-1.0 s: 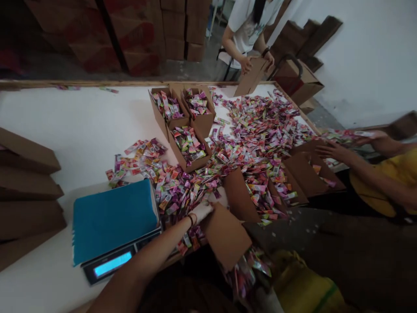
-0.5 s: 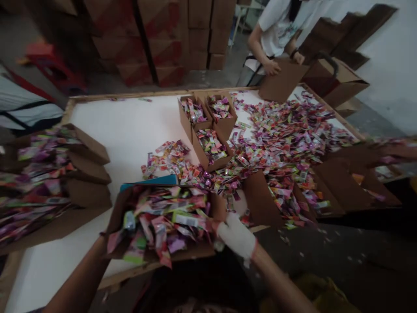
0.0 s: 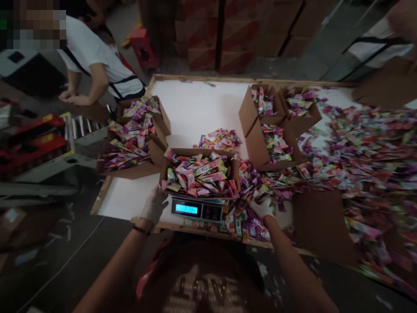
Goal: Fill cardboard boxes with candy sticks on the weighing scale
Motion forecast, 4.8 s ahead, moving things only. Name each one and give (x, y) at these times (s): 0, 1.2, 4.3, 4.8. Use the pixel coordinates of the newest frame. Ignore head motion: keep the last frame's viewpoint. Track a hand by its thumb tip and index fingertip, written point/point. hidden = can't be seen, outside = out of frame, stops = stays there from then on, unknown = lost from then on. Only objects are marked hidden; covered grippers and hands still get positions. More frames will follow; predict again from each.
cardboard box of candy sticks: (355, 235) (355, 235) (334, 232) (203, 176)
left hand: (159, 185)/(165, 187) (148, 166)/(150, 166) (269, 179)/(264, 184) unknown
right hand: (248, 197)/(258, 195) (223, 176)/(222, 170) (337, 275)/(334, 284) (235, 182)/(239, 182)

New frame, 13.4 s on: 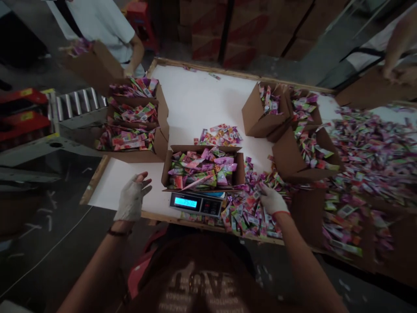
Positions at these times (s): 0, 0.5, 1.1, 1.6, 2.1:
handful of candy sticks: (261, 186) (219, 167) (187, 188) (185, 189) (187, 170)
left hand: (142, 175)/(144, 175) (143, 174)/(144, 174) (139, 186)/(137, 183) (178, 208)/(182, 195) (172, 187)/(180, 193)
right hand: (260, 195)/(254, 191) (236, 170)/(225, 158) (236, 213)/(238, 213) (261, 182)/(258, 179) (233, 203)/(234, 202)

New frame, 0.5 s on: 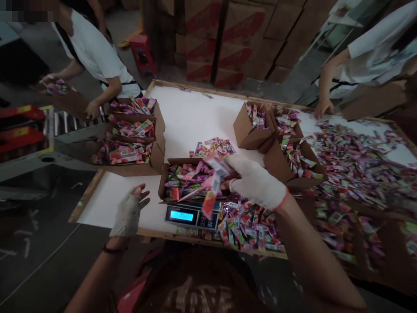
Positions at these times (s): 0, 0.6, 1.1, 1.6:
handful of candy sticks: (215, 178) (184, 200) (182, 200) (184, 182)
left hand: (141, 187)/(142, 186) (137, 199)/(135, 195) (176, 219)/(180, 205) (170, 199)/(177, 205)
right hand: (230, 180)/(219, 169) (234, 226)/(236, 226) (256, 192)/(253, 189) (231, 215)/(232, 214)

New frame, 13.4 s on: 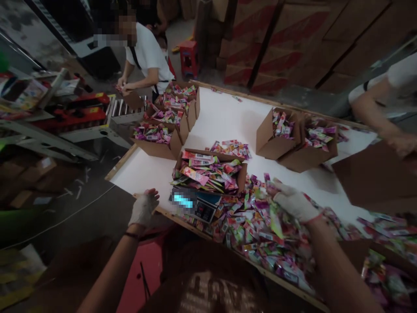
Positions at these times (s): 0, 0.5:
handful of candy sticks: (272, 193) (227, 163)
left hand: (150, 191)/(153, 191) (159, 180)/(162, 179)
right hand: (268, 191)/(266, 192) (221, 166)/(225, 168)

